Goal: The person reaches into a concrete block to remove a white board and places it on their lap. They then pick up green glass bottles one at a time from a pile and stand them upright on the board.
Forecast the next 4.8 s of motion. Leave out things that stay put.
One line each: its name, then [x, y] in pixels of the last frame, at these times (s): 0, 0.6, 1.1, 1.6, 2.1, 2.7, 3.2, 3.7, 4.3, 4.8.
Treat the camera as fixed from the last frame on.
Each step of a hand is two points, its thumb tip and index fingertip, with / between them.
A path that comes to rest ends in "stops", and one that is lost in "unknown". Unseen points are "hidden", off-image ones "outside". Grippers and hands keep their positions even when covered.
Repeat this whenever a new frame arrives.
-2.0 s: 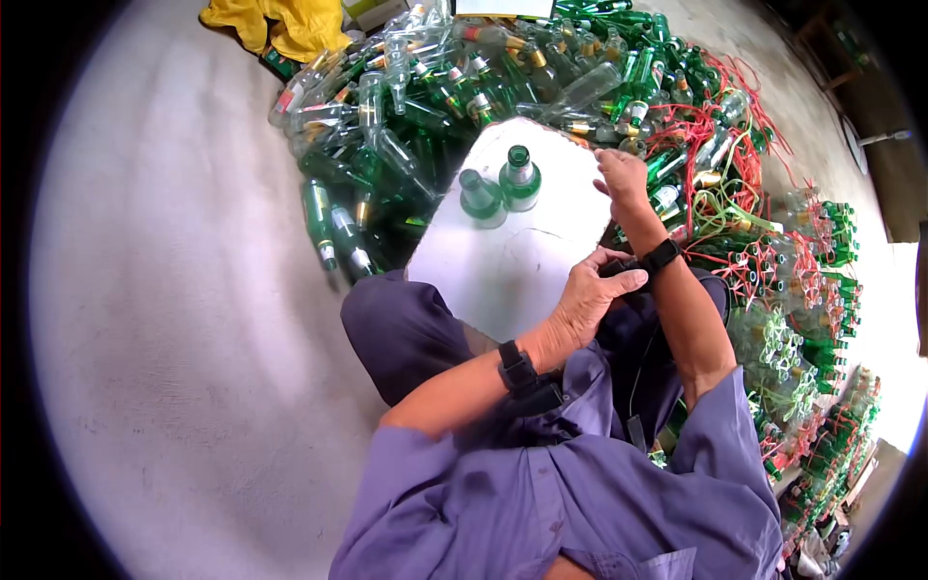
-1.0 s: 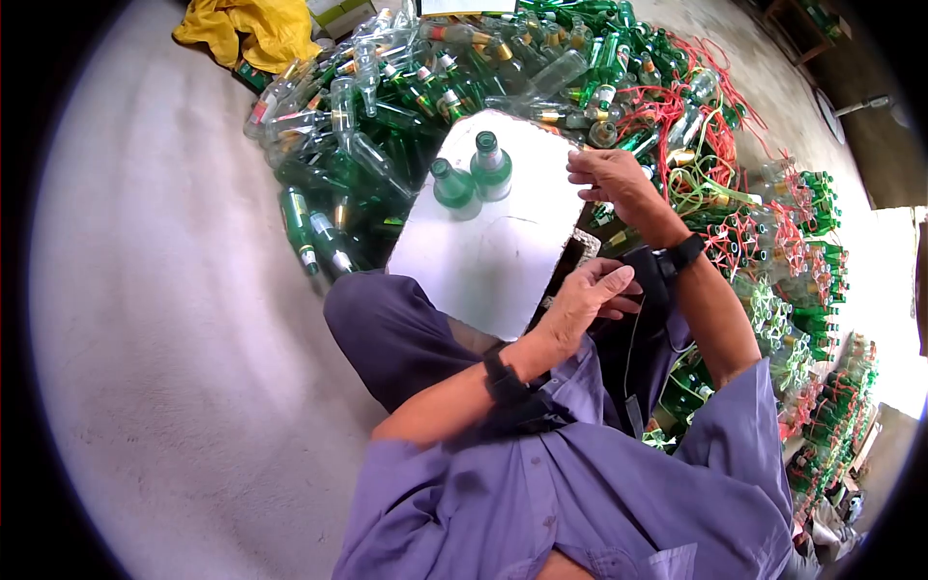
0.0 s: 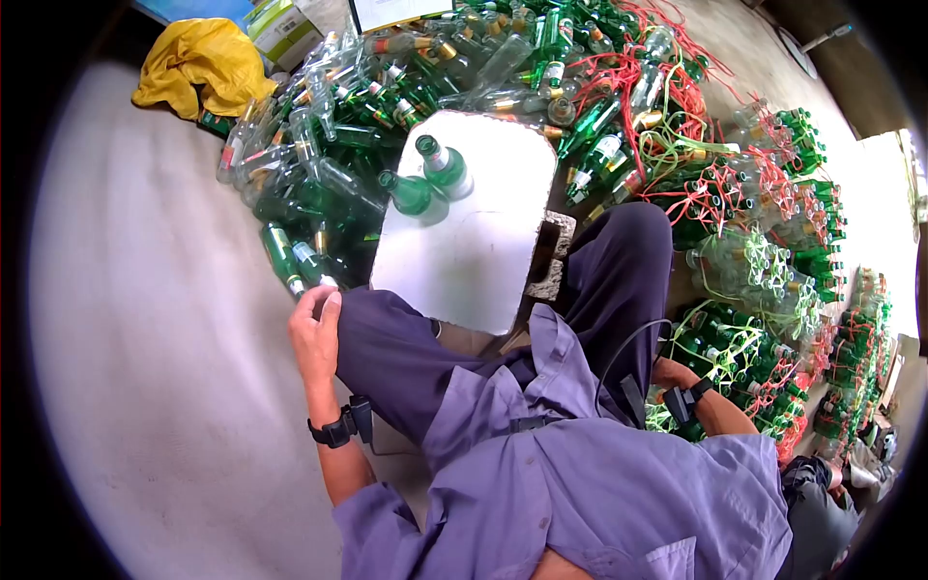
green glass bottle with bare neck: hidden hidden hidden hidden hidden hidden [639, 231] [636, 220] [628, 191] [532, 125]
left hand: [335, 291]/[332, 287] [570, 404]/[585, 377] [622, 427]/[642, 397] [560, 340]/[569, 310] [400, 313]/[402, 299] [357, 307]/[346, 292] [358, 292]/[350, 278] [356, 288]/[348, 273] [357, 290]/[346, 277] [382, 191]/[361, 171]
right hand: [635, 363]/[627, 354] [673, 405]/[668, 398] [677, 398]/[671, 393] [630, 394]/[627, 394] [605, 395]/[604, 394] [639, 394]/[632, 388] [639, 250]/[656, 247] [642, 210]/[653, 219] [647, 175]/[659, 185] [536, 105]/[564, 102]

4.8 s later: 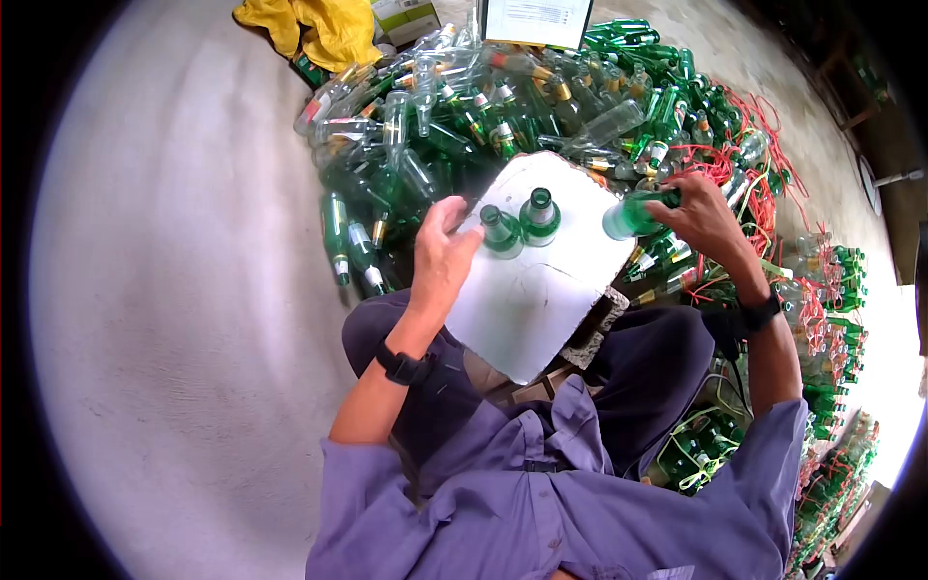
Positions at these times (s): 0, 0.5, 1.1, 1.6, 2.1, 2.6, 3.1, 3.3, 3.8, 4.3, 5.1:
green glass bottle with pale label: [500, 232] [498, 230] [499, 230] [495, 237] [490, 239] [489, 240] [488, 243] [490, 243] [483, 250] stops
green glass bottle with bare neck: [637, 215] [574, 199] [577, 198] [563, 187] [548, 179] [543, 178] [544, 180] [543, 179] [526, 184] stops
left hand: [480, 229]/[463, 197] [502, 242]/[488, 212] [515, 242]/[505, 223] [516, 243]/[495, 225] [511, 243]/[487, 226] [510, 247]/[486, 229] [508, 251]/[476, 231] [506, 246]/[474, 233] [496, 257]/[461, 242] [497, 267]/[464, 243] [414, 220]/[401, 198]
right hand: [652, 203]/[675, 206] [580, 190]/[602, 191] [569, 222]/[568, 194] [559, 208]/[557, 182] [551, 199]/[542, 172] [547, 202]/[536, 173] [545, 212]/[537, 189] [538, 210]/[534, 193] [522, 215]/[518, 198] [534, 231]/[535, 192] [575, 248]/[568, 229]

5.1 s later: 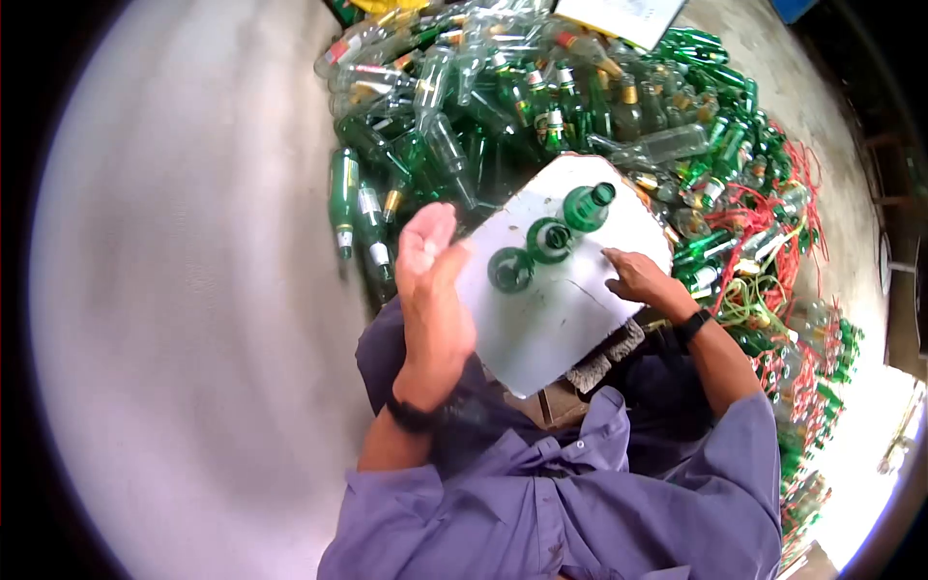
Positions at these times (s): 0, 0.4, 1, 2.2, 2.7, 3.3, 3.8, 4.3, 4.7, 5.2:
green glass bottle with yellow label: [344, 199] [344, 199] [344, 199] [344, 191] [346, 199] [368, 185] [655, 309] [637, 319] [620, 305] [616, 300]
left hand: [457, 240]/[440, 201] [464, 225]/[450, 199] [408, 212]/[414, 200] [350, 223]/[345, 231] [343, 230]/[346, 238] [332, 309]/[342, 302] [583, 389]/[583, 345] [624, 336]/[618, 313] [632, 327]/[612, 317] [442, 283]/[446, 266]
right hand: [610, 277]/[606, 251] [623, 300]/[622, 270] [638, 321]/[641, 297] [607, 312]/[613, 289] [601, 320]/[608, 303] [600, 338]/[607, 328] [598, 374]/[605, 364] [611, 363]/[622, 358] [617, 336]/[635, 320] [605, 317]/[621, 286]

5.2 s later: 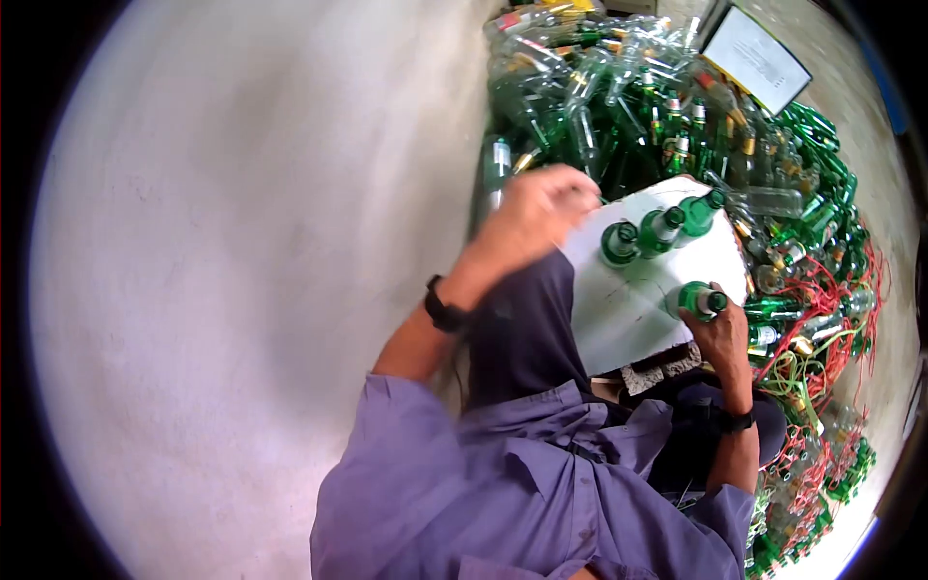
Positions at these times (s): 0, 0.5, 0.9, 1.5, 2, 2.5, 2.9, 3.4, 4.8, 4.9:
green glass bottle with yellow label: [697, 302] [694, 287] [693, 283] [700, 285] [700, 279] [700, 284] [722, 272] [722, 258] stops
green glass bottle with white labels: [497, 170] [496, 169] [495, 163] [509, 170] [556, 207] [599, 285] [683, 300] [701, 275] [686, 287] [688, 288]
left hand: [590, 204]/[592, 196] [507, 202]/[499, 206] [489, 185]/[491, 192] [472, 193]/[473, 203] [501, 199]/[491, 194] [591, 271]/[579, 256] [688, 297]/[672, 284] [717, 277]/[701, 264] [688, 301]/[687, 266] [683, 303]/[682, 264]
right hand: [687, 308]/[706, 287] [694, 293]/[707, 283] [691, 286]/[702, 277] [691, 291]/[709, 287] [697, 295]/[707, 294] [696, 288]/[708, 285] [717, 275]/[727, 275] [717, 267]/[727, 257] [708, 263]/[717, 257] [708, 262]/[717, 258]

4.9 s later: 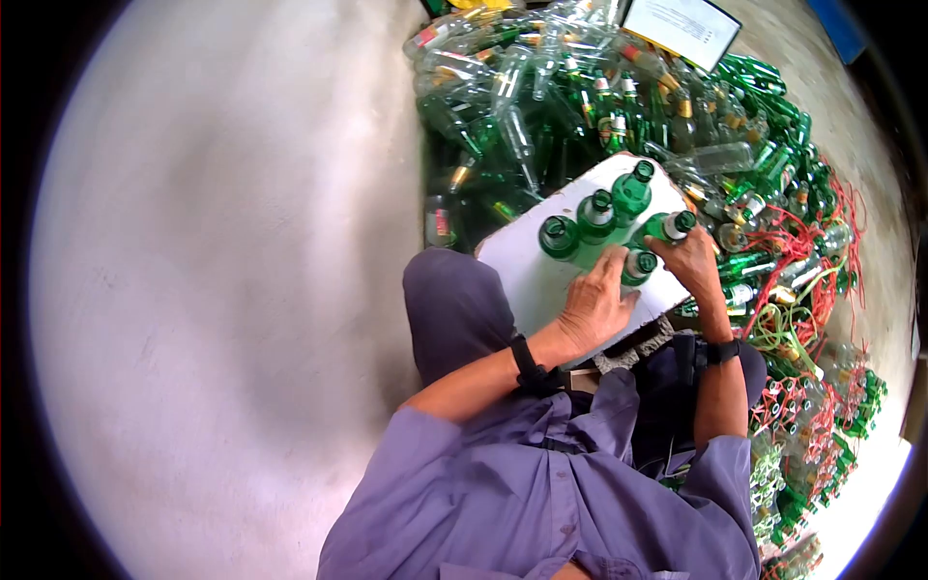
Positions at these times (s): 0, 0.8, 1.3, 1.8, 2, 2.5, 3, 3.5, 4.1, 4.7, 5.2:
unlabelled green glass bottle: [448, 123] [448, 123] [448, 123] [437, 122] [433, 120] [428, 129] [466, 137] [540, 313] [575, 297] [598, 279] [589, 270]
left hand: [631, 284]/[621, 245] [460, 177]/[461, 182] [471, 143]/[474, 147] [453, 140]/[456, 145] [441, 138]/[445, 142] [417, 152]/[425, 159] [390, 233]/[424, 229] [437, 408]/[453, 395] [537, 308]/[531, 305] [599, 272]/[586, 251] [602, 282]/[583, 242]
right hand: [652, 236]/[662, 230] [651, 241]/[668, 214] [657, 249]/[679, 213] [654, 251]/[677, 214] [647, 241]/[669, 205] [648, 237]/[669, 206] [649, 239]/[671, 214] [652, 239]/[675, 215] [651, 239]/[676, 217] [650, 238]/[674, 214] [648, 236]/[666, 215]

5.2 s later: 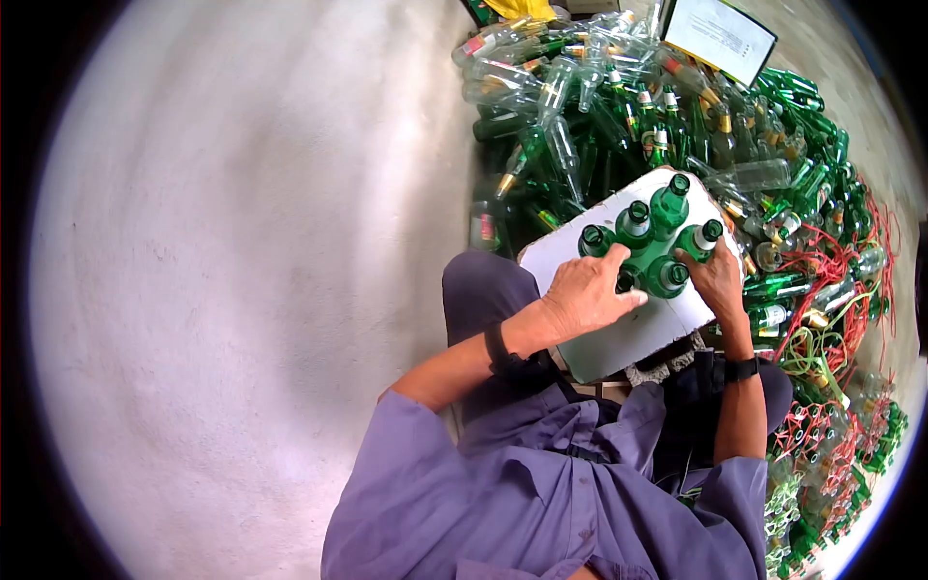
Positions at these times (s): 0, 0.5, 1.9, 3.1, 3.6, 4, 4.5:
green glass bottle with yellow label: [696, 242] [693, 244] [707, 262] [691, 239] [694, 238] [694, 237] [700, 242]
plain green glass bottle: hidden hidden [572, 210] [492, 153] [510, 186] [547, 260] [571, 316]
left hand: [636, 291]/[620, 251] [574, 262]/[573, 233] [564, 191]/[574, 196] [465, 152]/[472, 150] [453, 184]/[472, 186] [496, 263]/[511, 258] [547, 328]/[556, 324]
right hand: [683, 249]/[701, 230] [680, 248]/[695, 233] [693, 278]/[691, 266] [678, 244]/[701, 220] [680, 247]/[701, 225] [682, 246]/[702, 232] [687, 250]/[704, 240]

